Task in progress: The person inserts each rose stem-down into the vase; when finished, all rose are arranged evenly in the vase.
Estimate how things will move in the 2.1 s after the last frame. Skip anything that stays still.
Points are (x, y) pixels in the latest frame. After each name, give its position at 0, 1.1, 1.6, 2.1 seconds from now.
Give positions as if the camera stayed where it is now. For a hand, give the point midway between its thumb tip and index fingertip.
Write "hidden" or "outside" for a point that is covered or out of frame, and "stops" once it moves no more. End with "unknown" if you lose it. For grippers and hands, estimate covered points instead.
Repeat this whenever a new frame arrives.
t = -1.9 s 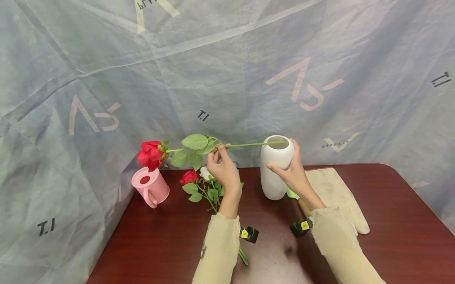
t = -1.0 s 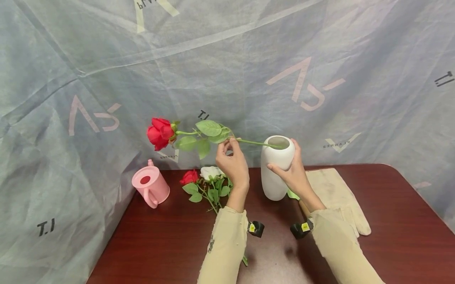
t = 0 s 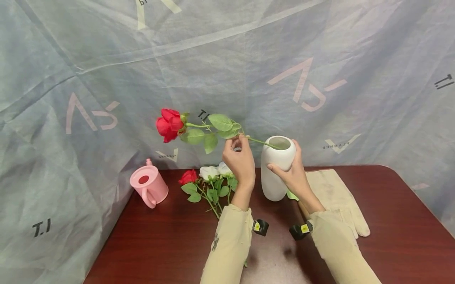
red rose: (229, 131) (256, 122) (282, 131) (286, 137)
left hand: (247, 135) (269, 136) (290, 134) (280, 168)

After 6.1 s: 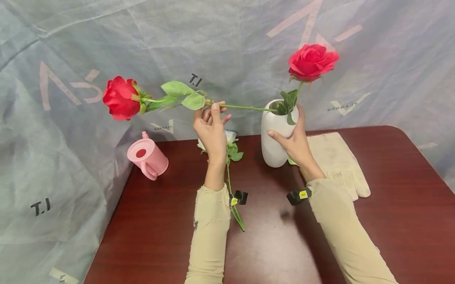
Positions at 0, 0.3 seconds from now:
red rose: (198, 102) (207, 99)
left hand: (217, 102) (226, 101)

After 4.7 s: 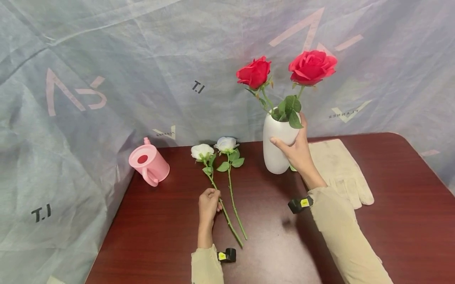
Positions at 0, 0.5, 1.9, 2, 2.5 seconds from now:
white rose: (214, 185) (196, 181) (179, 175) (180, 170) (181, 134)
left hand: (222, 193) (209, 185) (193, 169) (194, 163) (202, 126)

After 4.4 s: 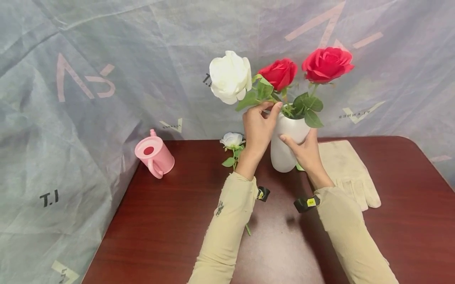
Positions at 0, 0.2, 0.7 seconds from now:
white rose: (264, 96) (272, 98) (263, 81)

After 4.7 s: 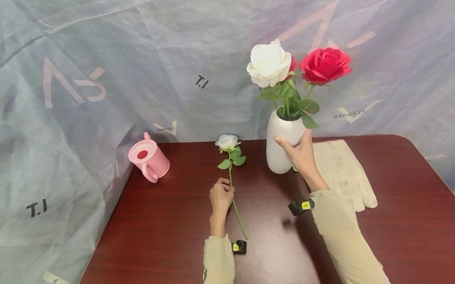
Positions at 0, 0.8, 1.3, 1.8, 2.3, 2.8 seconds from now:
pale blue rose: (230, 181) (225, 185) (225, 187) (211, 185) (195, 175) (178, 174)
left hand: (235, 185) (229, 187) (231, 186) (215, 179) (198, 171) (189, 164)

